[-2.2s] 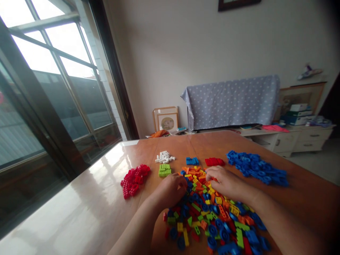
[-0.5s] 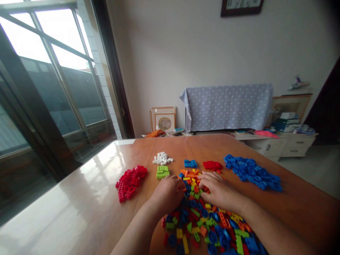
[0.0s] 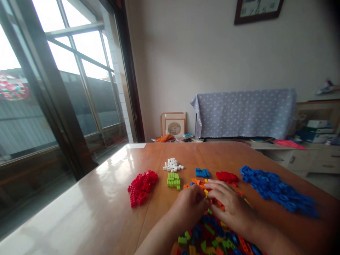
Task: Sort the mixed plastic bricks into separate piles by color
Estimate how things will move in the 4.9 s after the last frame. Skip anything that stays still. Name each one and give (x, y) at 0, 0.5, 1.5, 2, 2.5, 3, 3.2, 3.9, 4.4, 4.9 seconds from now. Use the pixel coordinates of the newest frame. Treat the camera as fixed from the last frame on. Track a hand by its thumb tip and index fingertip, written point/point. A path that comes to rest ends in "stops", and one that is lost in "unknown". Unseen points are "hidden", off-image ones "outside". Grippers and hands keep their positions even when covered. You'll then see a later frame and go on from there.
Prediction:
small lime green brick: (206, 200) (192, 192) (171, 181) (172, 180) hidden hidden hidden hidden hidden hidden
small lime green brick: hidden (206, 200) (206, 200) (206, 200) (206, 200) (206, 200) (206, 200) (206, 200) (205, 202) (184, 194)
left hand: (208, 205)/(207, 203) (173, 190)/(174, 191) (169, 191)/(172, 188) (170, 188)/(173, 186) (183, 193)/(185, 193) (188, 198)/(192, 201) (188, 199)/(192, 201) (193, 205)/(199, 206) (202, 208)/(205, 203) (181, 191)/(178, 196)
right hand: (213, 202)/(210, 203) (214, 199)/(209, 192) (219, 194)/(213, 190) (219, 195)/(213, 190) (220, 205)/(216, 210) (220, 205)/(219, 209) (218, 206)/(219, 209) (217, 206)/(218, 209) (220, 205)/(219, 208) (214, 203)/(210, 197)

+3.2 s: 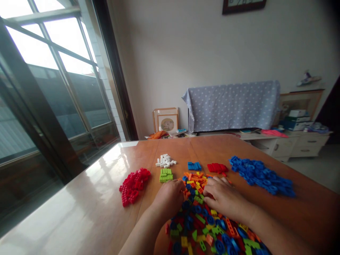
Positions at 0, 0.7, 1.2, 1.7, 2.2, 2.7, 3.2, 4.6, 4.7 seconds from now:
small lime green brick: (197, 193) (197, 193) (196, 195) (176, 188) (161, 184) (161, 180) (161, 178) hidden hidden
left hand: (180, 193)/(183, 195) (184, 199)/(190, 199) (192, 201)/(195, 195) (172, 187)/(170, 192) (159, 185)/(157, 188) (156, 186)/(158, 186) (158, 186)/(159, 181) (187, 200)/(192, 200) (187, 200)/(193, 200)
right hand: (208, 197)/(209, 199) (207, 197)/(208, 200) (210, 195)/(209, 198) (204, 194)/(200, 189) (204, 195)/(200, 193) (204, 196)/(201, 197) (204, 197)/(201, 197) (205, 199)/(202, 201) (204, 199)/(202, 201)

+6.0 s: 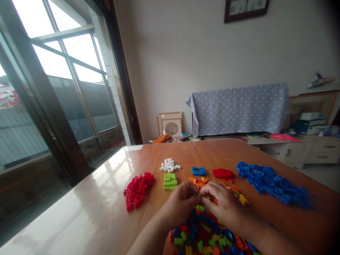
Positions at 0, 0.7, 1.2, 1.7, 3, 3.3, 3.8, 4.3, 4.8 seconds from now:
small lime green brick: (200, 196) (166, 178) (170, 178) (172, 178) hidden hidden hidden hidden hidden
small lime green brick: hidden (199, 208) (199, 208) (199, 208) (199, 206) (200, 207) (172, 185) (166, 183) hidden
small lime green brick: hidden (203, 210) (203, 210) (203, 210) hidden (205, 204) (206, 200) stops
left hand: (202, 201)/(199, 196) (164, 182)/(164, 177) (169, 184)/(171, 178) (168, 184)/(170, 181) (193, 209)/(199, 208) (198, 211)/(201, 209) (173, 188)/(175, 187) (162, 185)/(164, 185) (174, 182)/(175, 184)
right hand: (203, 198)/(203, 200) (213, 190)/(209, 191) (214, 189)/(212, 192) (214, 189)/(213, 193) (209, 208)/(208, 211) (210, 205)/(207, 206) (210, 200)/(208, 203) stops

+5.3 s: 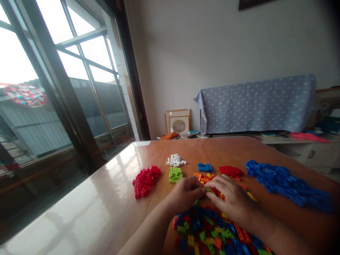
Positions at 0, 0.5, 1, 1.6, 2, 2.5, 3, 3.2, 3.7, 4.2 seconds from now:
small lime green brick: (206, 190) (178, 179) stops
left hand: (206, 191)/(203, 195) (176, 180)/(174, 185) (176, 179)/(174, 183) (175, 191)/(178, 187) (178, 191)/(178, 194) (176, 187)/(174, 188) (173, 189)/(173, 186) (166, 185)/(167, 183) (167, 183)/(169, 179) (167, 181)/(170, 175)

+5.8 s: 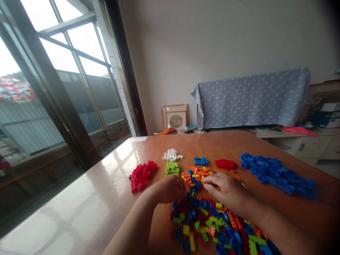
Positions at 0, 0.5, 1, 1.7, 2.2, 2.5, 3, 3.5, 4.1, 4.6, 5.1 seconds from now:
left hand: (184, 197)/(185, 197) (169, 182)/(171, 181) (170, 185)/(167, 183) (171, 176)/(167, 175) (174, 176)/(169, 178) (180, 194)/(178, 194) (173, 191)/(175, 188) (178, 196)/(179, 198) (167, 179)/(169, 178) (168, 180)/(166, 176) (170, 178)/(165, 177)

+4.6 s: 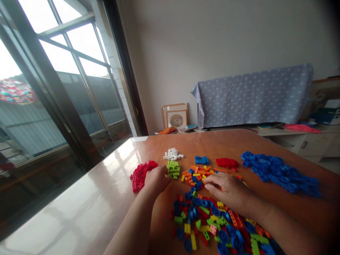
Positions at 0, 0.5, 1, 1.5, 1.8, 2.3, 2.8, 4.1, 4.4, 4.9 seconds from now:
left hand: (169, 179)/(167, 176) (171, 178)/(166, 176) (168, 178)/(165, 183) (164, 176)/(161, 180) (162, 177)/(161, 179) (167, 179)/(163, 179) (175, 181)/(177, 179) (177, 181)/(175, 177) (171, 179)/(171, 177) (168, 178)/(168, 174)

